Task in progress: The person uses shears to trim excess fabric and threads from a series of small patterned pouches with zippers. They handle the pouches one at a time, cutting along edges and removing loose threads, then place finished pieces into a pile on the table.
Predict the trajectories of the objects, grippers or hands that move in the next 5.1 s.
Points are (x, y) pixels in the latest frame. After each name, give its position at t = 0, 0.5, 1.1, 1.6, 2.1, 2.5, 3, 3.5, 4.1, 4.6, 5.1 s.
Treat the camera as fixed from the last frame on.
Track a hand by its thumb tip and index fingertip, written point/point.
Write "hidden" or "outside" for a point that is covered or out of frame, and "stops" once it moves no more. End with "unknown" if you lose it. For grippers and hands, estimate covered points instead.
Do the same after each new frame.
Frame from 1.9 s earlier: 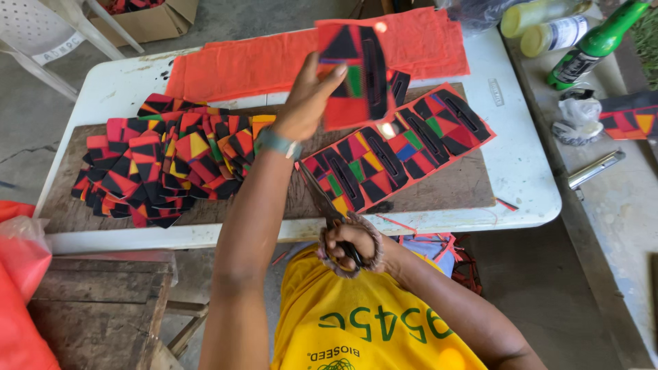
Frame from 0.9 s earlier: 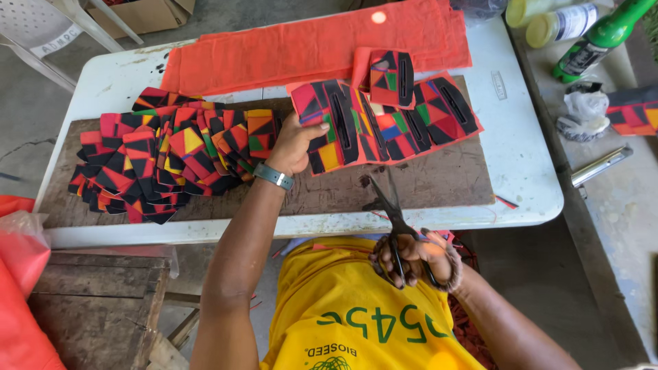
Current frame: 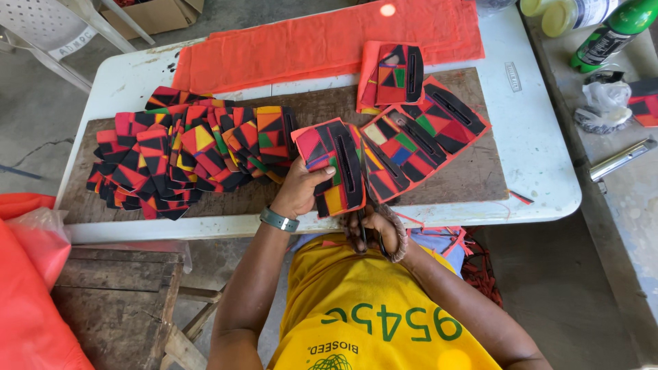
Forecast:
large shears with wrapped handles: (368, 209) (362, 206) (356, 205) (357, 201) (364, 183) (355, 229) (407, 196) (432, 207) (419, 207) (404, 207) (394, 197)
patterned zipper pouch with yellow corner patch: (331, 168) (326, 177) (314, 180) (311, 201) (303, 201) (386, 67) (400, 82) stops
patterned zipper pouch with pink and yellow stripes: (377, 170) (361, 162) (354, 161) (366, 180) (393, 187) (393, 187) (361, 196) (354, 179) (378, 136) (366, 156) (356, 165)
patterned zipper pouch with cream and blue patches: (407, 147) (396, 150) (389, 145) (385, 160) (396, 168) (396, 168) (384, 168) (403, 176) (426, 146) (414, 155) (401, 156)
patterned zipper pouch with red and green triangles: (448, 118) (439, 126) (435, 122) (424, 127) (422, 130) (422, 130) (415, 131) (455, 167) (459, 138) (447, 146) (434, 136)
left hand: (332, 168)/(329, 144) (328, 181)/(325, 159) (318, 183)/(315, 159) (313, 200)/(314, 170) (305, 199)/(315, 163) (358, 67)/(346, 57) (362, 203)/(354, 186) (357, 172)/(363, 161) (381, 143)/(384, 123) (371, 163)/(374, 143) (362, 172)/(364, 148)
right hand: (367, 220)/(358, 222) (368, 214)/(341, 217) (355, 219)/(345, 219) (343, 210)/(337, 215) (361, 195)/(354, 207) (362, 242)/(359, 259) (401, 198)/(392, 209) (410, 222)/(412, 231) (420, 237)/(405, 234) (401, 220)/(392, 226) (382, 205)/(380, 210)

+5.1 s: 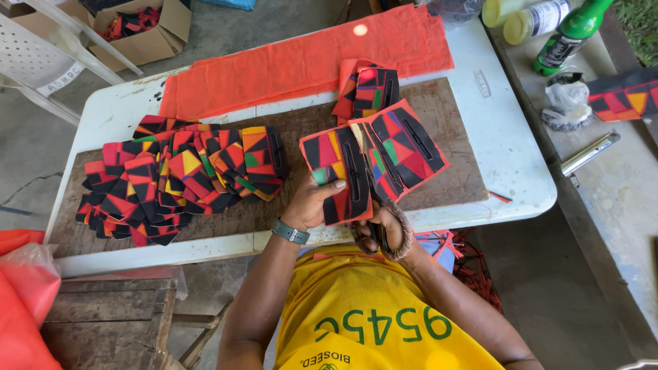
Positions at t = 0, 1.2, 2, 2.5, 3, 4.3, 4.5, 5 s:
large shears with wrapped handles: (375, 205) (361, 190) (340, 231) (410, 203) (422, 215) (423, 215) (413, 213) (462, 197)
patterned zipper pouch with pink and yellow stripes: (337, 176) (320, 185) (306, 103) (379, 88) stops
patterned zipper pouch with cream and blue patches: (377, 164) (368, 186) (357, 208) (363, 201) (375, 168) (389, 168) (378, 173) (420, 149)
patterned zipper pouch with red and green triangles: (408, 144) (380, 160) (371, 171) (376, 162) (410, 139) (419, 161) (404, 168) (459, 137)
left hand: (343, 182)/(345, 160) (324, 194)/(325, 168) (306, 115)/(312, 93) (337, 199)/(324, 189) (380, 164)/(376, 155) (386, 163)/(390, 137) (376, 168)/(379, 141) (417, 144)/(427, 119)
right hand: (365, 213)/(363, 217) (357, 199)/(333, 185) (341, 249)/(343, 259) (405, 209)/(400, 221) (406, 231)/(398, 236) (416, 235)/(406, 235) (402, 234)/(391, 234) (448, 220)/(435, 217)

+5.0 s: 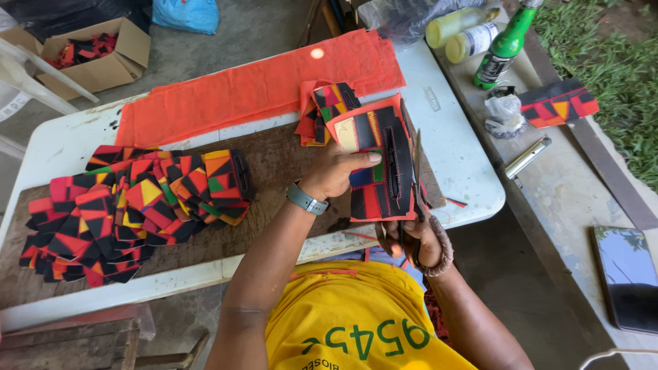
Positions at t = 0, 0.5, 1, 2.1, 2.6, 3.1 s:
large shears with wrapped handles: (418, 203) (444, 190) (435, 174) (433, 115) (396, 170) (406, 173)
patterned zipper pouch with cream and blue patches: (374, 161) (412, 154) (404, 144) (391, 101) (317, 177) (314, 182)
patterned zipper pouch with red and green triangles: (412, 149) (457, 133) (400, 131) stops
left hand: (375, 157)/(382, 134) (412, 152)/(425, 129) (401, 143)/(415, 117) (390, 105)/(401, 70) (312, 170)/(291, 143) (333, 197)/(333, 197)
right hand: (408, 225)/(397, 224) (430, 200)/(416, 195) (428, 194)/(412, 171) (410, 126)/(405, 127) (387, 182)/(385, 192) (402, 176)/(397, 183)

